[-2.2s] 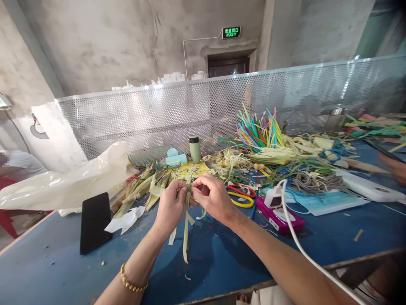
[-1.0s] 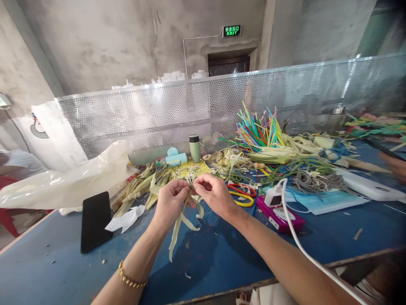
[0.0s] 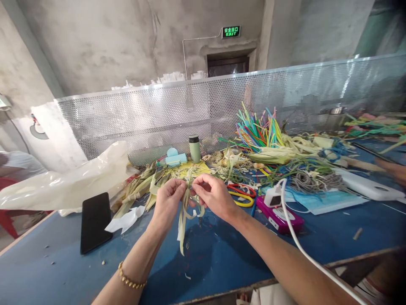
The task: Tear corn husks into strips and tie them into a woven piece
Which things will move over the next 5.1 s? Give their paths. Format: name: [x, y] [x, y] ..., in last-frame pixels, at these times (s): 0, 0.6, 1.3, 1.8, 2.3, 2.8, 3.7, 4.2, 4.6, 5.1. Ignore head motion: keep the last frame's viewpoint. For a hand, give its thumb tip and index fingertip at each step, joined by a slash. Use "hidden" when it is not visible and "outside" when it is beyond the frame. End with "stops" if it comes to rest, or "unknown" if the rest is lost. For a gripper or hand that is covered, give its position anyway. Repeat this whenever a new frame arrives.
woven corn husk piece with trailing strips: [188, 193] [186, 192] [187, 194] [187, 198] [184, 200] [183, 198] [178, 196] stops
scissors with red and yellow handles: [239, 194] [239, 194] [239, 194] [239, 194] [239, 194] [239, 194] [236, 199] [228, 186] [232, 166] [218, 183]
left hand: [189, 182]/[188, 188] [181, 184]/[182, 188] [187, 183]/[190, 186] [191, 193]/[191, 199] [186, 195]/[188, 200] [190, 195]/[189, 194] [183, 189]/[180, 189] stops
right hand: [194, 186]/[194, 189] [197, 186]/[199, 191] [196, 187]/[196, 193] [195, 187]/[197, 195] [196, 188]/[198, 195] [197, 188]/[198, 194] [234, 193]/[227, 190] [222, 185]/[223, 183] [232, 156]/[229, 164] [220, 162]/[214, 179]

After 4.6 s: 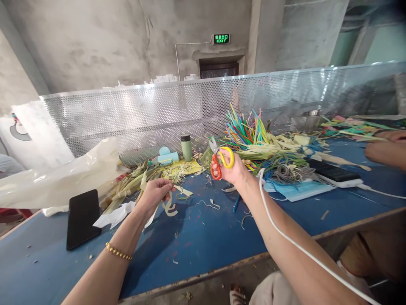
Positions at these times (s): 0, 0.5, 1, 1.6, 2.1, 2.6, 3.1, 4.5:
woven corn husk piece with trailing strips: [171, 191] [170, 191] [159, 187] [156, 180] [162, 181] [161, 181] [160, 185] [160, 185]
scissors with red and yellow handles: [219, 158] [206, 174] [193, 178] [186, 199] stops
left hand: [177, 185]/[174, 187] [175, 184]/[172, 185] [165, 177]/[163, 178] [156, 173]/[156, 172] [164, 175]/[164, 174] stops
right hand: [220, 150]/[217, 158] [208, 157]/[203, 172] [190, 175]/[186, 176] [174, 188]/[171, 202] [175, 186]/[168, 197] [172, 187]/[168, 198] [174, 184]/[176, 196] [170, 191]/[172, 201]

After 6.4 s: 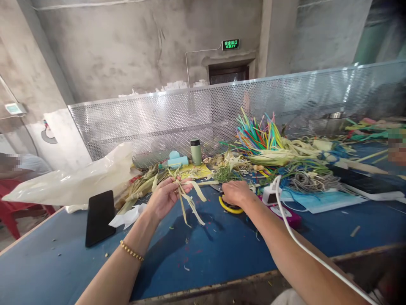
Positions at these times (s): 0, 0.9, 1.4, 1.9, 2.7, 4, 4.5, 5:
woven corn husk piece with trailing strips: [180, 188] [194, 190] [185, 186] [194, 186] [193, 178] [191, 190] [189, 191] [186, 187]
left hand: [181, 184]/[181, 180] [198, 193]/[195, 175] [189, 184]/[188, 171] [189, 186]/[188, 175] [195, 190]/[194, 191] [192, 196]/[191, 202] [194, 196]/[193, 200] [184, 191]/[185, 189]
right hand: [225, 196]/[225, 195] [191, 184]/[199, 191] [215, 160]/[212, 165] [196, 185]/[198, 190] [200, 182]/[199, 187] [197, 188]/[196, 191] [194, 192]/[195, 196] [201, 192]/[197, 196]

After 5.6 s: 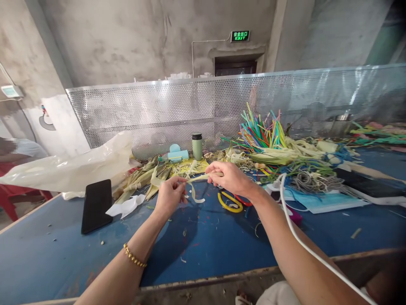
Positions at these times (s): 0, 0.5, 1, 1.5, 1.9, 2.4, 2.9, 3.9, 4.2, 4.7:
woven corn husk piece with trailing strips: [190, 182] [191, 184] [198, 194] [192, 194] [192, 194] [196, 192] [195, 190] [189, 186] stops
left hand: [187, 183]/[187, 184] [188, 188]/[188, 188] [202, 192]/[201, 196] [197, 183]/[195, 190] [196, 185]/[193, 189] [197, 187]/[190, 192] [200, 190]/[195, 190] [193, 186]/[188, 189] [196, 190]/[190, 189] [196, 187]/[191, 189]
right hand: [214, 178]/[206, 175] [211, 172]/[207, 173] [206, 171]/[208, 178] [194, 182]/[198, 186] [195, 185]/[197, 188] [201, 171]/[203, 177] [205, 165]/[207, 172] [194, 175]/[198, 184] [196, 188]/[194, 192] [194, 182]/[193, 187]

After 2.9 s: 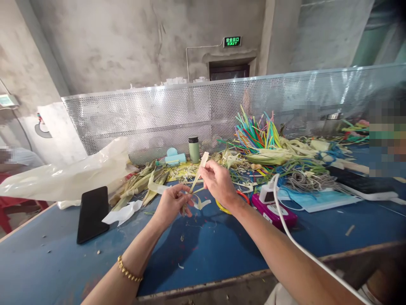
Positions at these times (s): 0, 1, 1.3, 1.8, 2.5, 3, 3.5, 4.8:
woven corn husk piece with trailing strips: [191, 194] [185, 190] [187, 192] [186, 189] stops
left hand: [196, 193]/[191, 193] [189, 189]/[184, 193] [192, 194]/[186, 193] [191, 190]/[187, 193] stops
right hand: [200, 168]/[202, 175] [189, 179]/[194, 188] [193, 192]/[191, 196] [190, 185]/[189, 191] [192, 171]/[196, 178] [192, 180]/[195, 182] [191, 178]/[194, 179] [188, 187]/[191, 188]

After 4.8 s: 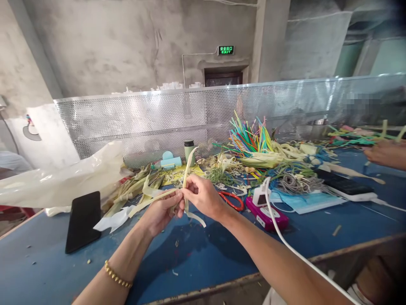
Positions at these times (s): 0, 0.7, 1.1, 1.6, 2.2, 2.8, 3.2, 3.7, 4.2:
woven corn husk piece with trailing strips: [184, 192] [181, 192] [180, 192] [179, 193] [174, 193] [171, 190] [175, 192] [169, 192] [183, 205]
left hand: [185, 194]/[183, 203] [184, 196]/[182, 202] [183, 196]/[181, 203] [183, 198]/[179, 202] [177, 191]/[172, 198] [173, 185]/[172, 195] [179, 188]/[175, 200] [172, 184]/[170, 193] [187, 207]/[182, 215]
right hand: [183, 191]/[186, 192] [182, 186]/[184, 190] [183, 187]/[184, 190] [181, 189]/[183, 193] [181, 199]/[175, 202] [185, 186]/[178, 184] [175, 198]/[182, 205] [187, 216]/[190, 220] [184, 195]/[187, 204]

